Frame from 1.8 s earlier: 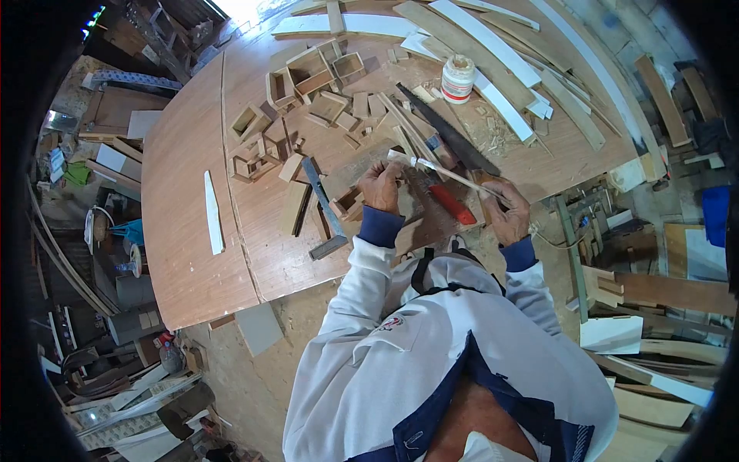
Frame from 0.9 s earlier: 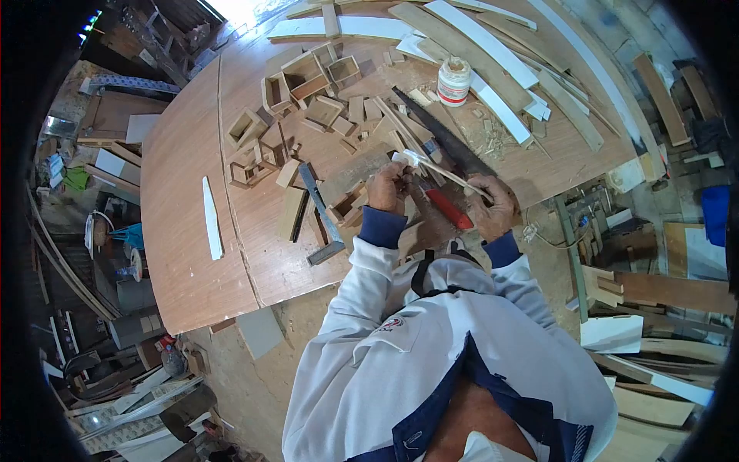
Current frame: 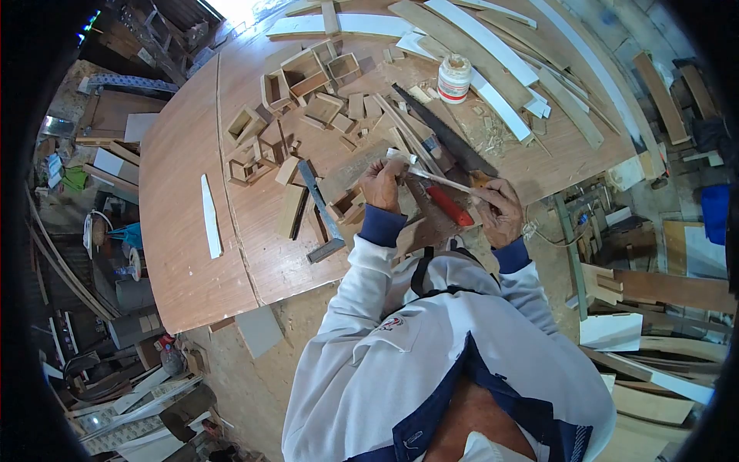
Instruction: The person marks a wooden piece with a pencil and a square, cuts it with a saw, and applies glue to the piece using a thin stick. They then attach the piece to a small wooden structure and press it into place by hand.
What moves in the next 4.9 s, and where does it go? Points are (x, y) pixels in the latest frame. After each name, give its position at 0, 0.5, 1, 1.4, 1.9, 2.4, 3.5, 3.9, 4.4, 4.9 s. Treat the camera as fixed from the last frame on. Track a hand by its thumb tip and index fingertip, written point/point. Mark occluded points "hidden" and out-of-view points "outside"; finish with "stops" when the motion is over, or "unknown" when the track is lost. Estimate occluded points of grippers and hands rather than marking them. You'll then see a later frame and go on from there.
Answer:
thin wooden glue stick: (450, 184) (460, 170) (455, 167) (457, 176) (462, 182) (464, 186) (473, 167) (461, 175) (461, 178) (465, 173)
small flat wooden piece: (401, 156) (405, 159) (420, 170) (429, 182) (431, 186) (427, 189) (426, 177) (423, 175) stops
left hand: (396, 161)/(396, 164) (399, 162)/(401, 165) (414, 169)/(416, 165) (422, 181)/(428, 177) (420, 185)/(429, 178) (417, 186)/(425, 178) (421, 182)/(428, 177) (419, 175)/(424, 171) stops
right hand: (478, 200)/(476, 190) (483, 192)/(483, 179) (488, 186)/(485, 175) (485, 190)/(479, 181) (487, 194)/(482, 188) (491, 199)/(486, 193) (504, 186)/(502, 176) (491, 191)/(490, 180) stops

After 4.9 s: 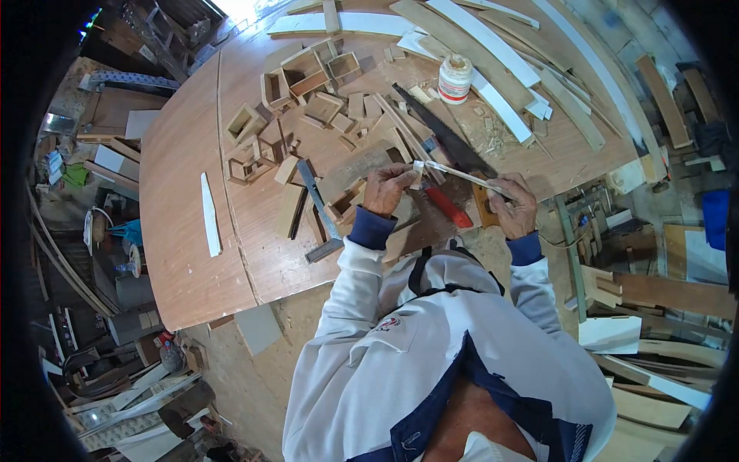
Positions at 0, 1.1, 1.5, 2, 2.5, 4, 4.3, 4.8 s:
thin wooden glue stick: (464, 176) (462, 55) stops
small flat wooden piece: (417, 174) (411, 195) (399, 189) (389, 197) (357, 191) (352, 198) stops
left hand: (415, 173)/(417, 171) (408, 196)/(411, 201) (395, 193)/(401, 198) (387, 204)/(391, 202) (342, 232)/(312, 211) (356, 214)/(325, 182) stops
right hand: (492, 194)/(491, 184) (467, 48)/(461, 40) (424, 144)/(423, 141) (395, 196)/(400, 194) (362, 193)/(367, 189) (361, 204)/(360, 196) stops

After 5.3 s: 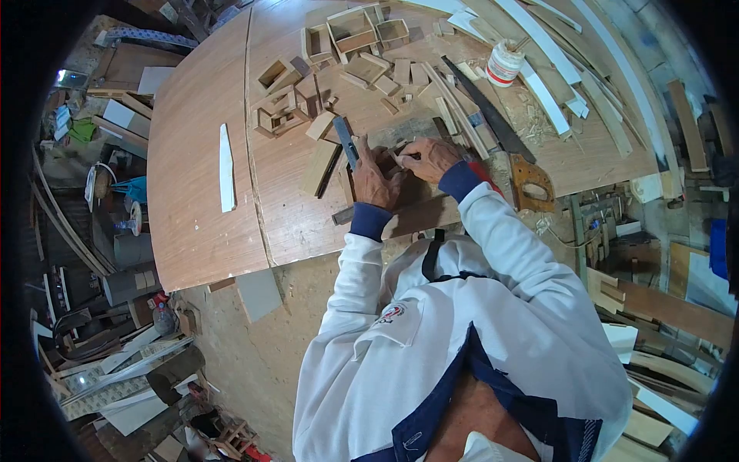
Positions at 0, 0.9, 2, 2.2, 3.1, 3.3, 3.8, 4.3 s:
left hand: (399, 173)/(365, 135) (396, 176)/(360, 135) (380, 187)/(342, 154) (380, 186)/(343, 154) (384, 186)/(345, 153) (383, 185)/(346, 153) (381, 182)/(346, 148) (383, 184)/(350, 146)
right hand: (401, 161)/(404, 154) (401, 159)/(404, 158) (400, 156)/(404, 158) (404, 158)/(406, 157) (405, 160)/(401, 159) (407, 162)/(404, 158) (427, 166)/(411, 142) (437, 162)/(429, 147)

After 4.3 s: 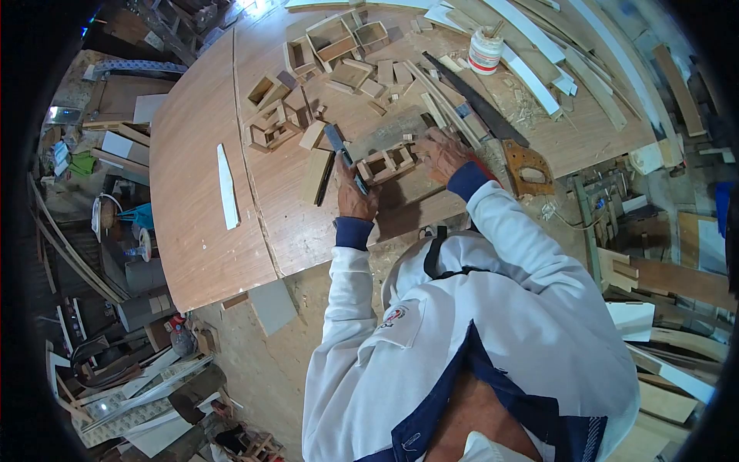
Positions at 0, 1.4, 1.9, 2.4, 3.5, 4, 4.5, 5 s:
short narrow wooden strip: hidden (415, 146) (406, 147) (413, 144) (423, 158) stops
right hand: (429, 157)/(419, 143) (418, 143)/(420, 139) (409, 145)/(407, 140) (420, 146)/(418, 141) (428, 135)/(430, 131) (410, 125)/(412, 122) (396, 101)/(396, 97) (398, 112)/(395, 107)

